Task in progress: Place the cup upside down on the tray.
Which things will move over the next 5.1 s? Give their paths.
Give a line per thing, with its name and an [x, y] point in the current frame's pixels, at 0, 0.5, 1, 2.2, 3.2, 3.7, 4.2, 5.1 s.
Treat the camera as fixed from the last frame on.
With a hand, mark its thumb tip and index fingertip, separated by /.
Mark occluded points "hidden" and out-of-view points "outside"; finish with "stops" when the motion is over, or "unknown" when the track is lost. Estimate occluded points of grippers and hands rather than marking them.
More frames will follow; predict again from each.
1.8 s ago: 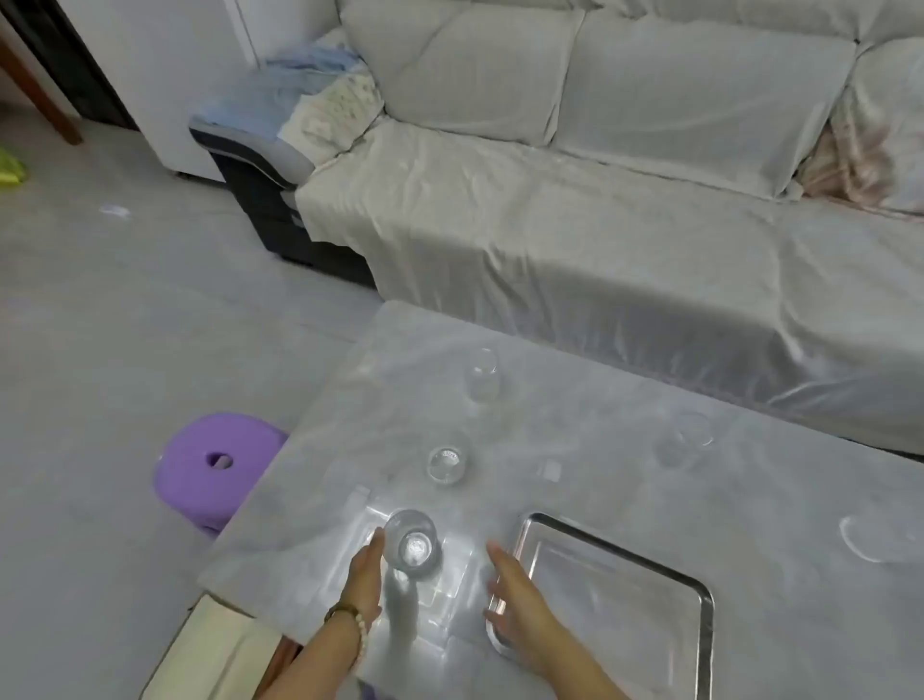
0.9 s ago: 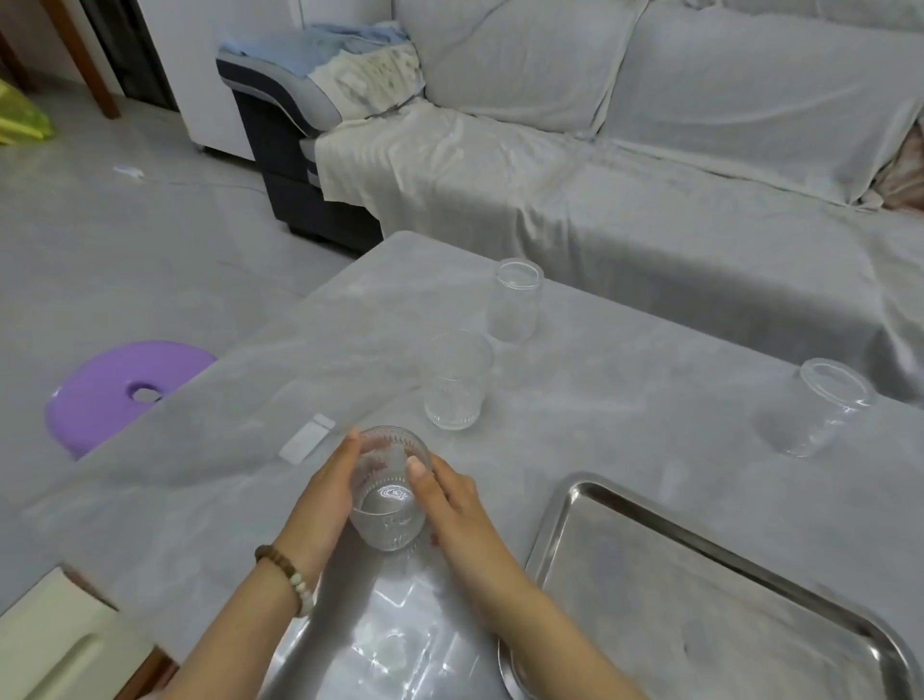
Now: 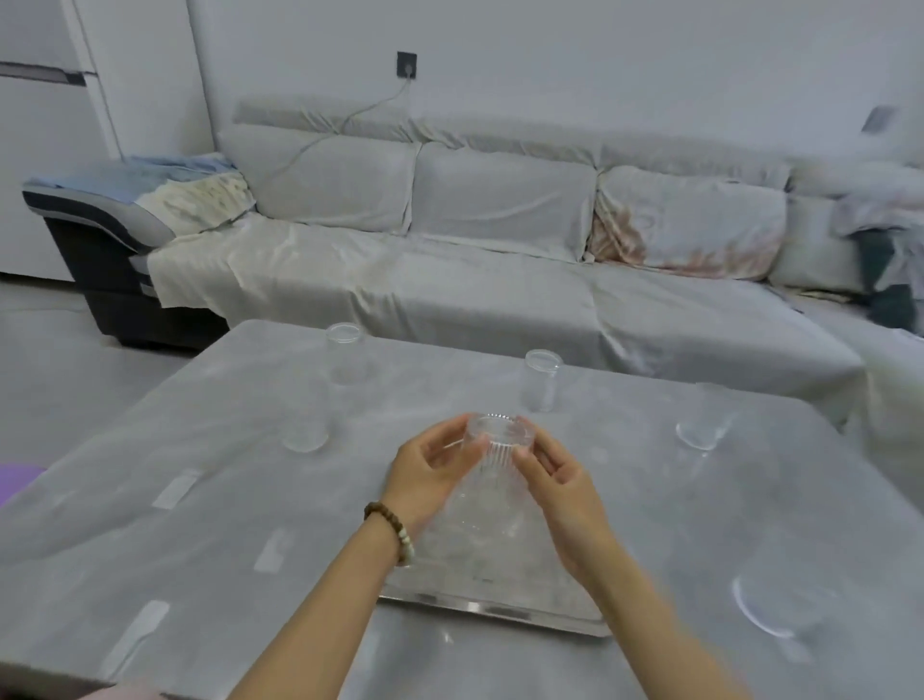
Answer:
clear ribbed glass cup: [494, 459] [576, 477] [575, 492] [567, 499] stops
clear ribbed glass cup: [303, 416] [303, 416] [303, 416] [303, 416] [355, 411] [528, 468] [599, 536] [584, 564]
left hand: [489, 441]/[483, 417] [576, 452]/[571, 433] [574, 474]/[568, 451] [296, 416]/[285, 401] [331, 380]/[328, 380] [497, 441]/[499, 442] [554, 504]/[564, 504] [552, 518]/[558, 523]
right hand: [511, 450]/[509, 417] [581, 476]/[590, 443] [579, 491]/[588, 459] [366, 425]/[367, 413] [371, 404]/[370, 391] [554, 491]/[558, 456] [607, 550]/[633, 503] [565, 556]/[585, 499]

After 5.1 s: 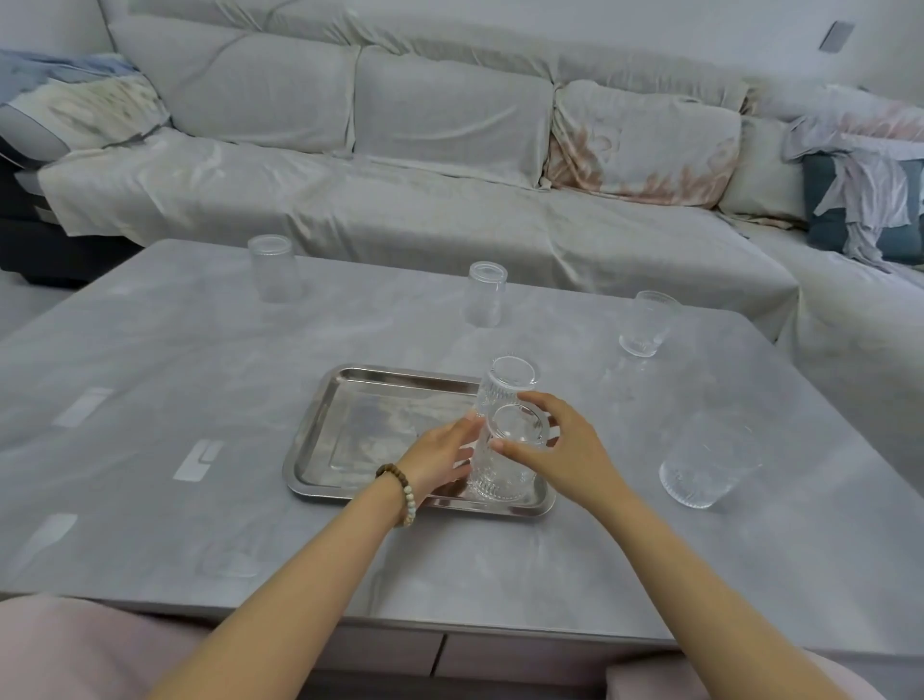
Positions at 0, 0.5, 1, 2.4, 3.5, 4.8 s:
clear ribbed glass cup: [274, 268] [274, 268] [274, 268] [399, 310] [447, 388] [448, 378]
left hand: [478, 411]/[488, 420] [310, 337]/[326, 337] [234, 267]/[219, 254] [400, 290]/[400, 265] [461, 382]/[445, 344] [484, 274]/[478, 271]
right hand: [489, 442]/[512, 392] [424, 297]/[437, 284] [286, 247]/[302, 256] [416, 323]/[420, 262] [475, 398]/[478, 352] [496, 280]/[487, 281]

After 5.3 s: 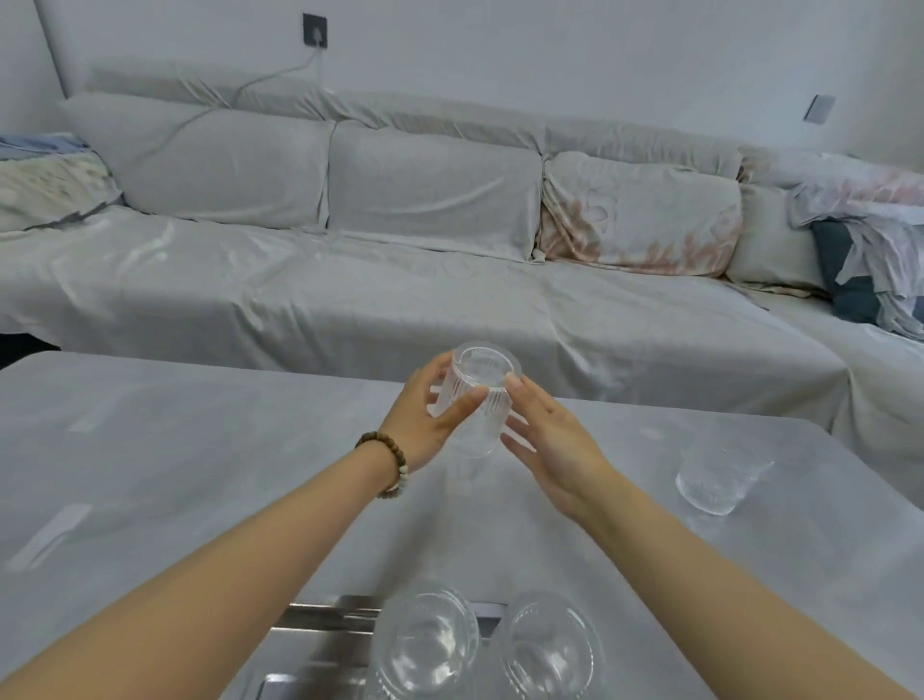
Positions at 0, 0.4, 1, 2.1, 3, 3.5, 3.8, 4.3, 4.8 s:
clear ribbed glass cup: [476, 400] [430, 407] outside outside outside stops
clear ribbed glass cup: [720, 472] [720, 472] [720, 472] [720, 472] [720, 472] [736, 465] [733, 466] [762, 435] [467, 466]
left hand: [486, 384]/[471, 350] [455, 401]/[438, 331] outside outside [647, 442]/[607, 411] [752, 467]/[699, 418] [762, 464]/[709, 414] [734, 384]/[684, 385] [370, 405]/[414, 408]
right hand: [502, 379]/[485, 372] [488, 384]/[466, 362] outside outside [796, 496]/[804, 452] [728, 505]/[738, 459] [723, 510]/[728, 458] [775, 472]/[753, 409] [512, 500]/[522, 415]

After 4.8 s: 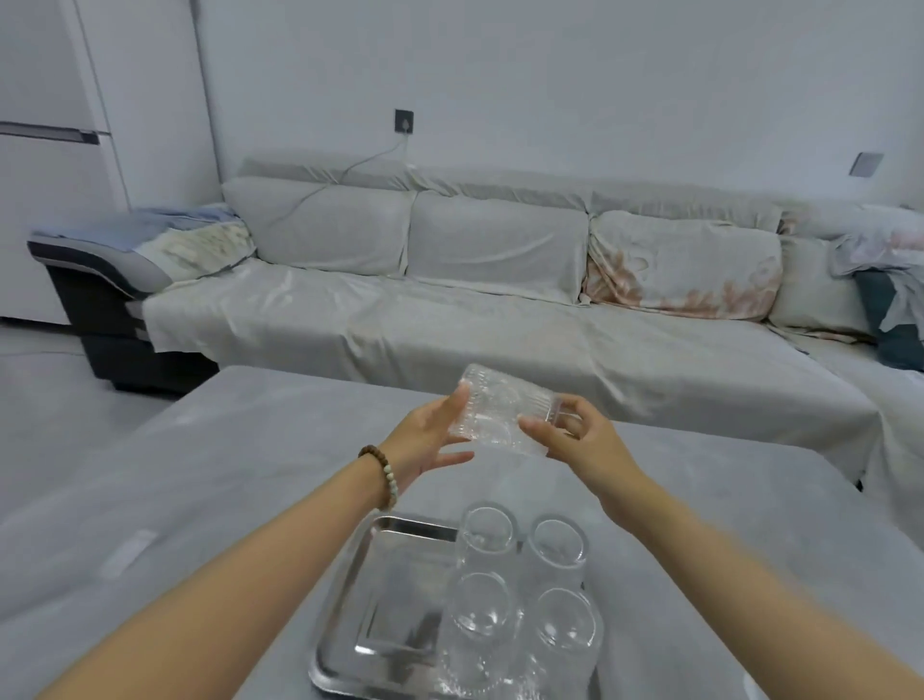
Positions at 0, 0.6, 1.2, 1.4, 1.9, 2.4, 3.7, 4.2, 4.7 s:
clear ribbed glass cup: [508, 411] [399, 530] [404, 547] [404, 547] [412, 556] stops
clear ribbed glass cup: [797, 674] [797, 674] [797, 674] [797, 674] [797, 674] [797, 674] [506, 523] [393, 594] [397, 612]
left hand: [473, 387]/[485, 397] [342, 478]/[380, 489] [355, 495]/[400, 499] [358, 492]/[399, 497] [547, 484]/[540, 446] [788, 685]/[745, 596] [469, 535]/[456, 482] [343, 587]/[357, 557] [362, 592]/[377, 562]
right hand: [524, 422]/[536, 402] [390, 526]/[415, 467] [395, 547]/[418, 484] [400, 550]/[419, 482] [648, 526]/[644, 477] outside/[866, 659] [515, 585]/[546, 517] [372, 607]/[386, 536] [372, 623]/[387, 553]

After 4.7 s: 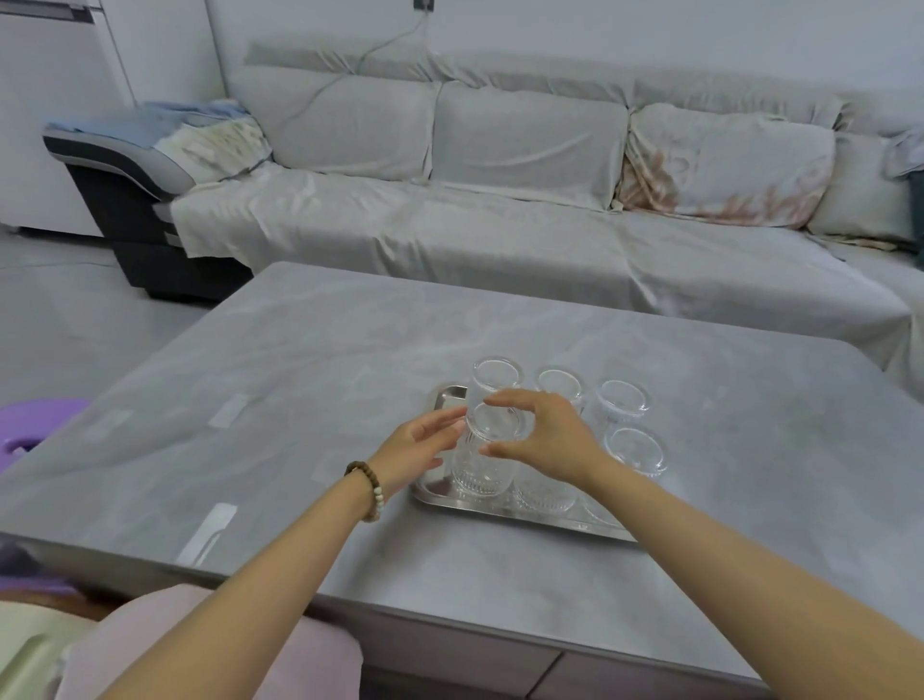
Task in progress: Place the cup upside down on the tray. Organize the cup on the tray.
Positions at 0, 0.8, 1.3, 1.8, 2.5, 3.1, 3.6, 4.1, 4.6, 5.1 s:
left hand: [465, 425]/[471, 406] [508, 488]/[469, 386] [506, 492]/[474, 390] [501, 484]/[469, 394] [545, 486]/[561, 392] [547, 467]/[537, 356] [505, 446]/[463, 367] [499, 376]/[478, 352] [500, 375]/[479, 354] [502, 399]/[462, 372]
right hand: [478, 446]/[481, 397] [609, 489]/[660, 391] [599, 518]/[637, 411] [588, 508]/[632, 407] [602, 503]/[595, 414] [595, 498]/[629, 388] [598, 499]/[639, 399] [590, 403]/[608, 367] [589, 405]/[608, 368] [607, 438]/[637, 389]

